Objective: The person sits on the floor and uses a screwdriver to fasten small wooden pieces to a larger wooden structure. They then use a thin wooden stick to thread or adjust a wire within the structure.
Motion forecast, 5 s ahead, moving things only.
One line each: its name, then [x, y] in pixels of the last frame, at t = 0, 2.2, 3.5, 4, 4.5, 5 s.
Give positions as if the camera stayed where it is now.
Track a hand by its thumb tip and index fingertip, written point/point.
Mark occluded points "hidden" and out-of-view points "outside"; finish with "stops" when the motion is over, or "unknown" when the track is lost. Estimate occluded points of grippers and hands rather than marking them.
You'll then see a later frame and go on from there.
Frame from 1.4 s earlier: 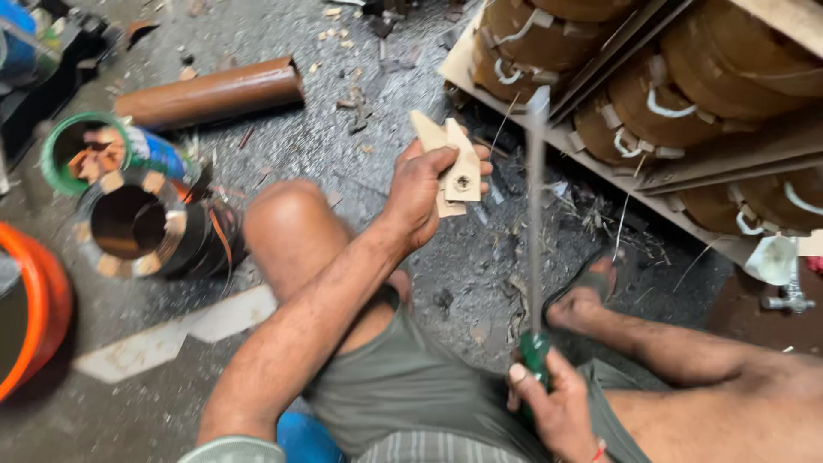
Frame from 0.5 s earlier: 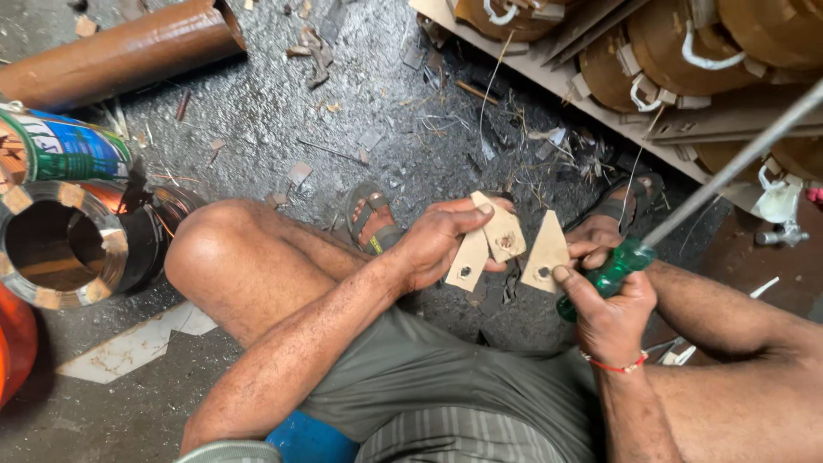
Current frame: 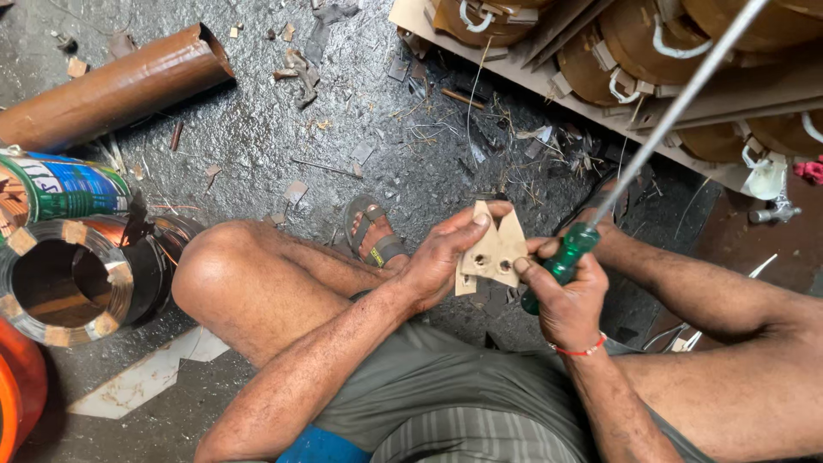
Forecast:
long green-handled screwdriver: [630, 174] [524, 112] [616, 74] [597, 68] [585, 71] [569, 73]
bunch of small tapered wooden pieces with holes: [491, 248] hidden outside outside outside outside
right hand: [524, 265]/[541, 255] [500, 209]/[533, 175] [482, 144]/[491, 125] stops

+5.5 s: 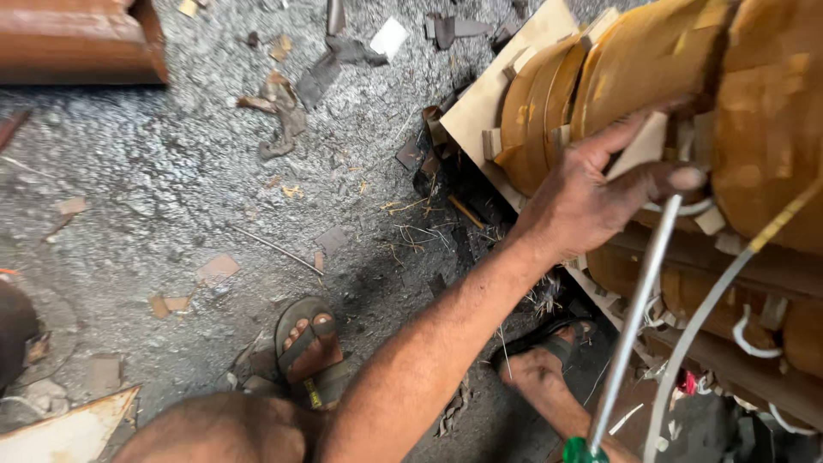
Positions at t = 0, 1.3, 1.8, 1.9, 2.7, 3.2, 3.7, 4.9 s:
long green-handled screwdriver: [626, 341] [645, 380] [606, 388] [598, 385] [599, 377] [616, 389] [608, 368] [580, 292]
bunch of small tapered wooden pieces with holes: [642, 145] hidden hidden hidden hidden hidden [630, 170] [599, 105]
right hand: [524, 373]/[534, 326] outside outside outside outside outside [549, 361]/[545, 330] [541, 388]/[576, 361]

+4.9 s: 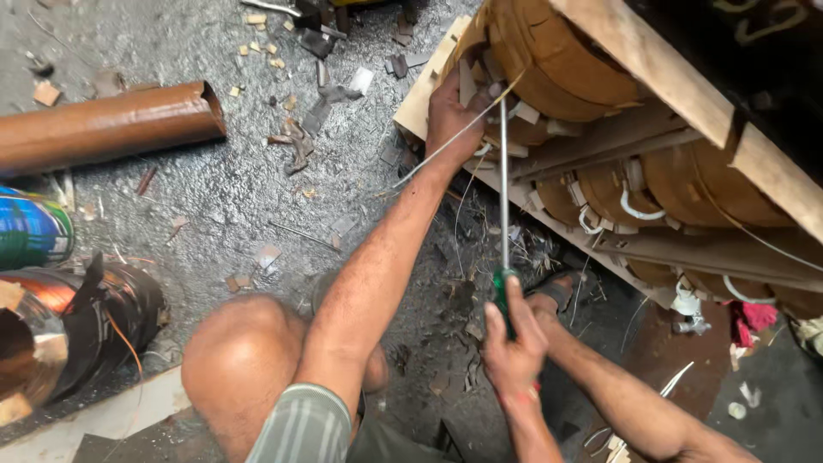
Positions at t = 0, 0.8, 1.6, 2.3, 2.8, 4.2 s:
long green-handled screwdriver: [504, 225] [492, 209] [489, 202] [464, 274] stops
bunch of small tapered wooden pieces with holes: [468, 85] [449, 94] [465, 91] [475, 96] [480, 99] [473, 86]
left hand: [496, 83]/[481, 50] [461, 80]/[460, 49] [467, 75]/[470, 51] [468, 63]/[465, 31] [469, 72]/[479, 36] [469, 99]/[464, 42]
right hand: [491, 309]/[513, 281] [478, 285]/[497, 258] [475, 281]/[524, 237] [459, 250]/[477, 237] [490, 99]/[475, 107] [505, 89]/[483, 96]

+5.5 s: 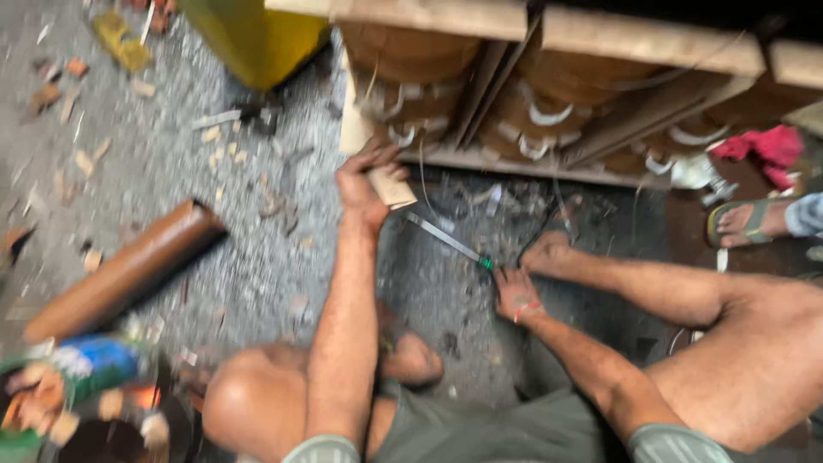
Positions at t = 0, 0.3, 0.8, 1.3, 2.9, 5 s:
long green-handled screwdriver: [463, 248] [469, 259] [686, 310] [699, 272] [614, 279] [666, 257]
bunch of small tapered wooden pieces with holes: [391, 188] [452, 267] [542, 324] [579, 299] hidden hidden
left hand: [371, 147]/[383, 122] [449, 252]/[454, 177] [558, 311]/[554, 227] [570, 273]/[605, 265] [537, 114]/[541, 112] unknown
right hand: [492, 294]/[491, 254] [481, 286]/[489, 275] [562, 369]/[564, 365] [594, 320]/[588, 306] [603, 388]/[623, 350] [619, 351]/[638, 316]

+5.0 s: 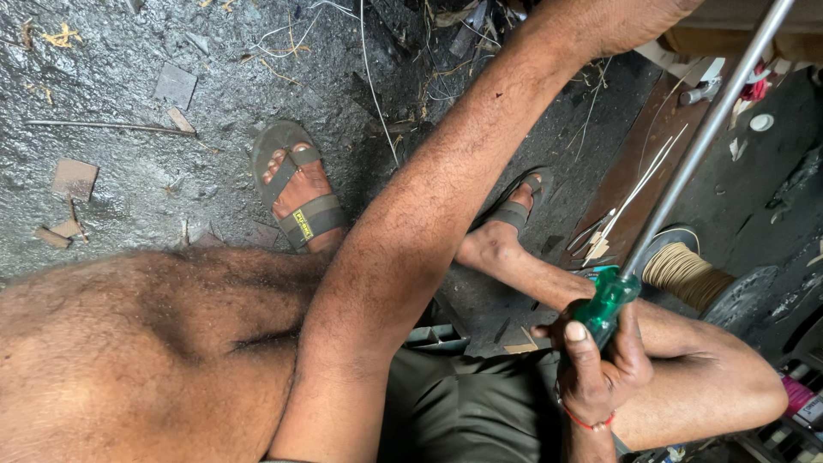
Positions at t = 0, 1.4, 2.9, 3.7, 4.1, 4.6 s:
long green-handled screwdriver: [669, 199] [698, 174] [697, 179] [703, 167] [647, 123] [626, 120]
right hand: [580, 325]/[614, 280] [585, 334]/[622, 291] [583, 332]/[640, 292] [601, 320]/[669, 280] [556, 241]/[616, 208] [535, 223]/[586, 186]

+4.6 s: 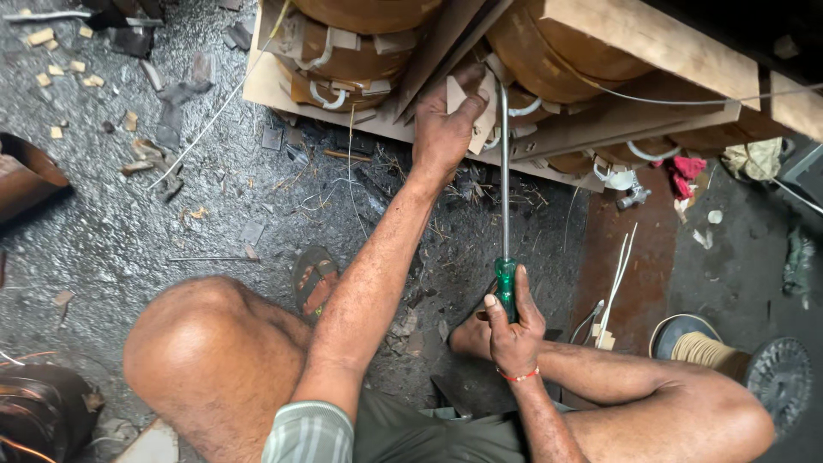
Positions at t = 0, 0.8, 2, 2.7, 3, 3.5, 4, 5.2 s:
long green-handled screwdriver: [505, 212] [425, 257] stops
bunch of small tapered wooden pieces with holes: [473, 111] [462, 97] [457, 100] [463, 98] [458, 107] [461, 105] [467, 91] [465, 97]
left hand: [484, 97]/[482, 74] [466, 77]/[461, 66] [460, 94]/[455, 58] [464, 90]/[466, 85] [465, 97]/[464, 80] [467, 94]/[467, 82] [472, 82]/[469, 50] [470, 83]/[472, 65]
right hand: [491, 297]/[520, 266] [436, 244]/[454, 224] [472, 129]/[489, 101] [485, 123]/[494, 92] [486, 128]/[498, 96] [486, 122]/[495, 92] [489, 108]/[496, 89] [494, 119]/[497, 86]

